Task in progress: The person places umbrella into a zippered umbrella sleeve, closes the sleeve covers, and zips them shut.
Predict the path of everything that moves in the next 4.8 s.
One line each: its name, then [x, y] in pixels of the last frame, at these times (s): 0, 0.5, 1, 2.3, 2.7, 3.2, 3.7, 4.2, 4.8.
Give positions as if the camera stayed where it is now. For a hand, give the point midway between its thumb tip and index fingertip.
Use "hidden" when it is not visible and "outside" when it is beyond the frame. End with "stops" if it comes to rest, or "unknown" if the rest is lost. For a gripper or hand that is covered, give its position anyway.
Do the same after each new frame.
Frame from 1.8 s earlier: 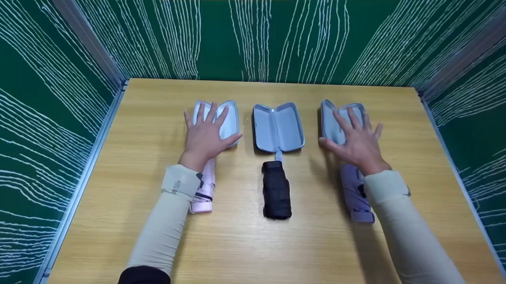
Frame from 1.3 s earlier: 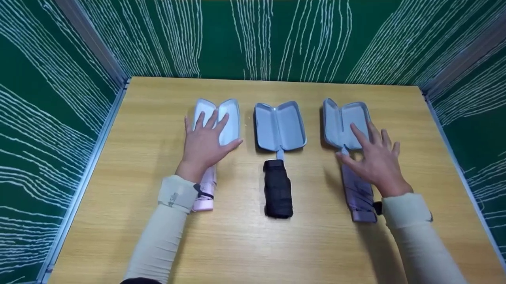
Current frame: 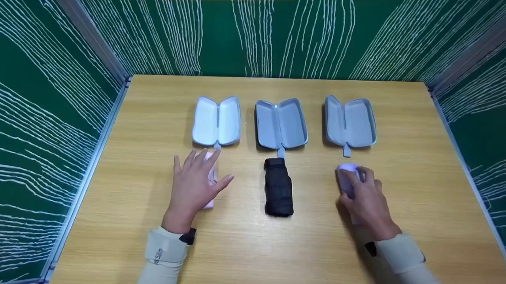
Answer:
folded purple umbrella: [354, 191] [345, 187] [364, 140] [359, 120] [361, 123] [361, 131] hidden hidden hidden
purple zippered umbrella case: [349, 122] [349, 122] [349, 122] [349, 122] [349, 122] [355, 122] [360, 121] [362, 126] [357, 134]
right hand: [353, 181] [347, 176] [366, 137] [361, 112] [362, 113] [354, 101] [355, 115] [374, 126] [371, 137]

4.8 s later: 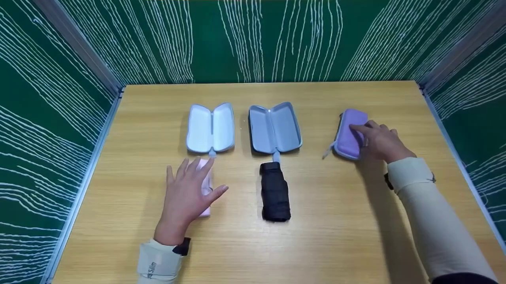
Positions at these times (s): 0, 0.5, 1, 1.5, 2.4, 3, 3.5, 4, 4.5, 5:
purple zippered umbrella case: [350, 135] [343, 142] [342, 144] [340, 135] [333, 130] [261, 151] [259, 154] [256, 160] stops
left hand: [230, 171] [230, 172] [230, 173] [228, 172] [240, 167] [267, 154] [261, 150] [253, 155] stops
right hand: [365, 137] [353, 144] [358, 143] [355, 137] [351, 132] [283, 153] [280, 158] [306, 149] [298, 167] [296, 170]

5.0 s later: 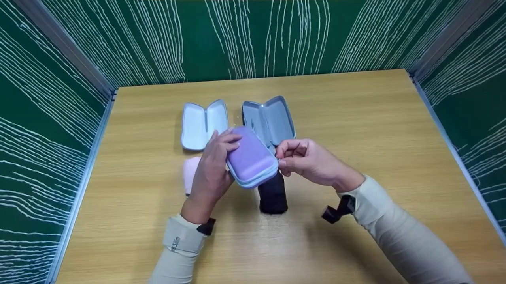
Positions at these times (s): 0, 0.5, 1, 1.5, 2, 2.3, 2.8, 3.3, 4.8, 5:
purple zippered umbrella case: [251, 157] [251, 155] [249, 152] [246, 151] [248, 153] [252, 153] [257, 152] [259, 151] [254, 155] [256, 154]
left hand: [245, 149] [253, 150] [255, 149] [254, 146] [258, 150] [257, 151] [255, 153] [263, 151] stops
right hand: [290, 161] [298, 155] [296, 158] [289, 158] [290, 160] [299, 150] [306, 144] [302, 145] [298, 150] [298, 151]

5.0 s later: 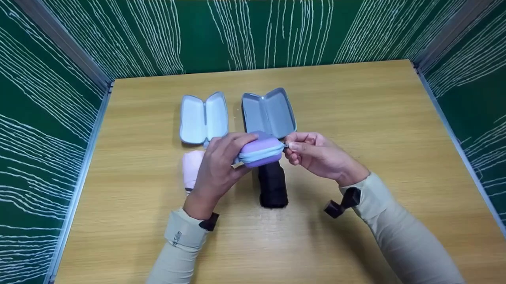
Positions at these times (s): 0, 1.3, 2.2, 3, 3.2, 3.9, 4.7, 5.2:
purple zippered umbrella case: [257, 149] [254, 145] [249, 143] [249, 143] [251, 144] [265, 149] [342, 113] [346, 108]
left hand: [268, 149] [268, 141] [270, 149] [273, 149] [272, 151] [272, 153] [238, 140] [226, 136]
right hand: [300, 146] [289, 148] [299, 140] [290, 145] [291, 143] [286, 154] [351, 118] [352, 121]

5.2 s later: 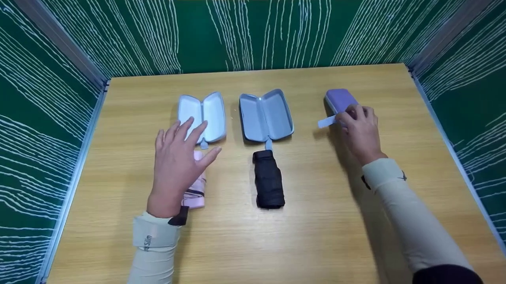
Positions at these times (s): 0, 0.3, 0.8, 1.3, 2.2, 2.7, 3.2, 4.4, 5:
folded black umbrella: [269, 179] [269, 179] [269, 179] [269, 179] [268, 177] [279, 117] [273, 109] [284, 117] hidden
black zippered umbrella case: [266, 116] [266, 116] [266, 116] [266, 116] [266, 116] [266, 116] [266, 116] [273, 116] [278, 113]
right hand: [349, 122] [345, 123] [335, 127] [265, 172] [272, 177] [279, 121] [273, 108] [257, 109] [275, 110]

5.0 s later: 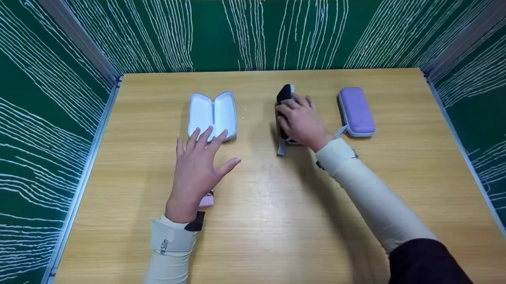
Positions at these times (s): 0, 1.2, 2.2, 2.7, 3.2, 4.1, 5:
black zippered umbrella case: [291, 115] [290, 128] [272, 155] [269, 149] [273, 151] [268, 146] [268, 151]
right hand: [287, 112] [305, 128] [289, 155] [286, 149] [293, 147] [317, 129] [309, 156]

